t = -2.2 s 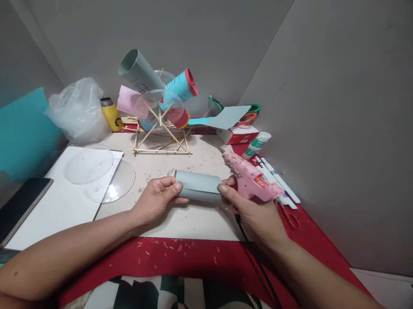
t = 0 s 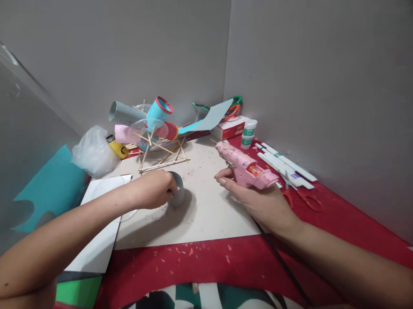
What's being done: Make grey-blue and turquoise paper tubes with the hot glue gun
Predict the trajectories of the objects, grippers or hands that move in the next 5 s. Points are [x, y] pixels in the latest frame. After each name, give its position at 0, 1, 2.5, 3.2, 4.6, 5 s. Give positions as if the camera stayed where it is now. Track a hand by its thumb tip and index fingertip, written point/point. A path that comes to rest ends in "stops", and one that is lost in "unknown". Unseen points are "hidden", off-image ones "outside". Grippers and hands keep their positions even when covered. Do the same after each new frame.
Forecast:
grey-blue paper sheet: [177, 190] [175, 191] [197, 180] [198, 182] stops
left hand: [167, 194]/[166, 204] [163, 197]/[161, 207] [190, 184]/[194, 181] [191, 185]/[194, 183] [187, 188]/[192, 184] [184, 186]/[189, 191]

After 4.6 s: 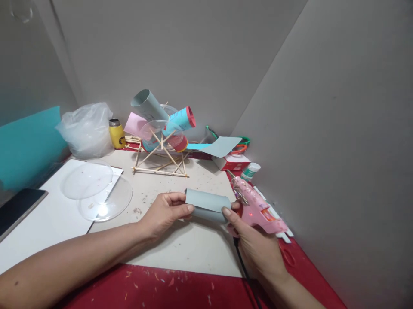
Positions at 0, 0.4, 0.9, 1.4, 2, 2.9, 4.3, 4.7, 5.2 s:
grey-blue paper sheet: [208, 206] [205, 206] [205, 206] [202, 198] [205, 199] [197, 198] [208, 195] [204, 202] [202, 207]
pink hot glue gun: [257, 208] [254, 208] [253, 211] [266, 207] [263, 213] [272, 205] [270, 205] [259, 203] [248, 201]
left hand: [198, 208]/[198, 204] [195, 204]/[194, 210] [195, 204]/[195, 212] [194, 198]/[193, 206] [196, 202]/[195, 208] [186, 218]/[190, 226] [201, 189]/[193, 194] [198, 195]/[193, 200] [196, 201]/[195, 204]
right hand: [225, 208]/[229, 204] [223, 210]/[230, 205] [223, 211]/[229, 210] [234, 204]/[230, 205] [229, 210]/[229, 207] [238, 201]/[234, 199] [244, 200]/[238, 204] [232, 200]/[229, 204] [222, 201]/[227, 205]

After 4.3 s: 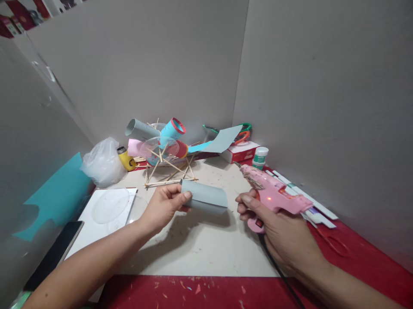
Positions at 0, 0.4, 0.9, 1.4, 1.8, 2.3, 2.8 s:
grey-blue paper sheet: [205, 197] [209, 204] [209, 209] [207, 208] stops
pink hot glue gun: [272, 193] [263, 193] [253, 194] [248, 195] [245, 196] stops
left hand: [195, 193]/[193, 199] [198, 199]/[199, 204] [199, 204]/[203, 207] stops
right hand: [243, 193]/[243, 199] [233, 196]/[237, 201] [225, 199]/[235, 202] [223, 202]/[232, 203] [221, 203]/[230, 204] stops

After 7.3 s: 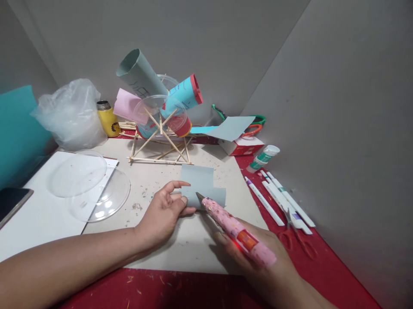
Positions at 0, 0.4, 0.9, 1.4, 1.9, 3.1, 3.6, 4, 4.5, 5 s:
pink hot glue gun: hidden [238, 227] [246, 224] [254, 226] [229, 235] [226, 232] [224, 232] [224, 232] [232, 231] [244, 226]
left hand: [194, 195]/[190, 187] [192, 194]/[187, 186] [190, 192]/[184, 183] [191, 191]/[181, 188] [198, 198]/[189, 191] [199, 199]/[191, 191] [200, 200]/[191, 191] [203, 201]/[192, 191] [199, 198]/[189, 189] [196, 195]/[187, 186]

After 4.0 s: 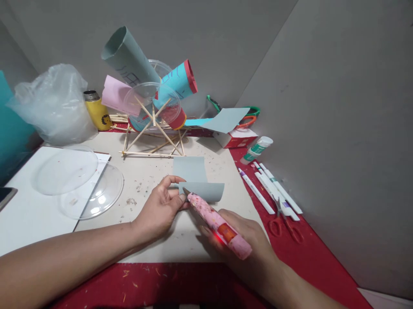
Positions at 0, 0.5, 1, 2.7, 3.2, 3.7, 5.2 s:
pink hot glue gun: [217, 223] [226, 222] [237, 217] [255, 219] [252, 215] [249, 211] [225, 220]
left hand: [197, 194]/[186, 185] [193, 192]/[183, 183] [190, 189]/[181, 180] [186, 188]/[177, 181] [188, 188]/[177, 180] [186, 188]/[176, 180] [192, 191]/[182, 191]
right hand: [203, 223]/[202, 223] [211, 222]/[203, 212] [223, 218]/[212, 209] [235, 221]/[222, 206] unknown

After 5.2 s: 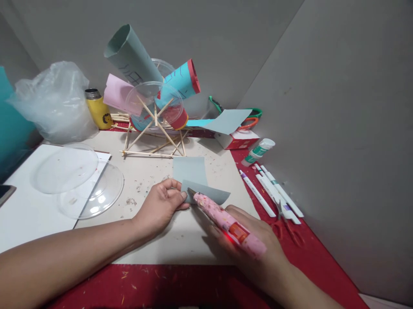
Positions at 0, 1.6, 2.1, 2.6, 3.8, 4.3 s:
grey-blue paper sheet: [195, 183] [193, 181] [191, 179] [191, 179] [192, 179] [199, 190]
pink hot glue gun: [227, 222] [232, 220] [239, 215] [244, 211] [266, 215] [311, 223]
left hand: [193, 192]/[183, 192] [190, 189]/[180, 189] [187, 186]/[177, 185] [186, 186]/[176, 185] [187, 188]/[177, 187] [182, 223]/[201, 204]
right hand: [212, 224]/[210, 228] [221, 220]/[207, 205] [225, 218]/[214, 206] [228, 214]/[221, 201] [238, 216]/[224, 195] [269, 216]/[256, 235]

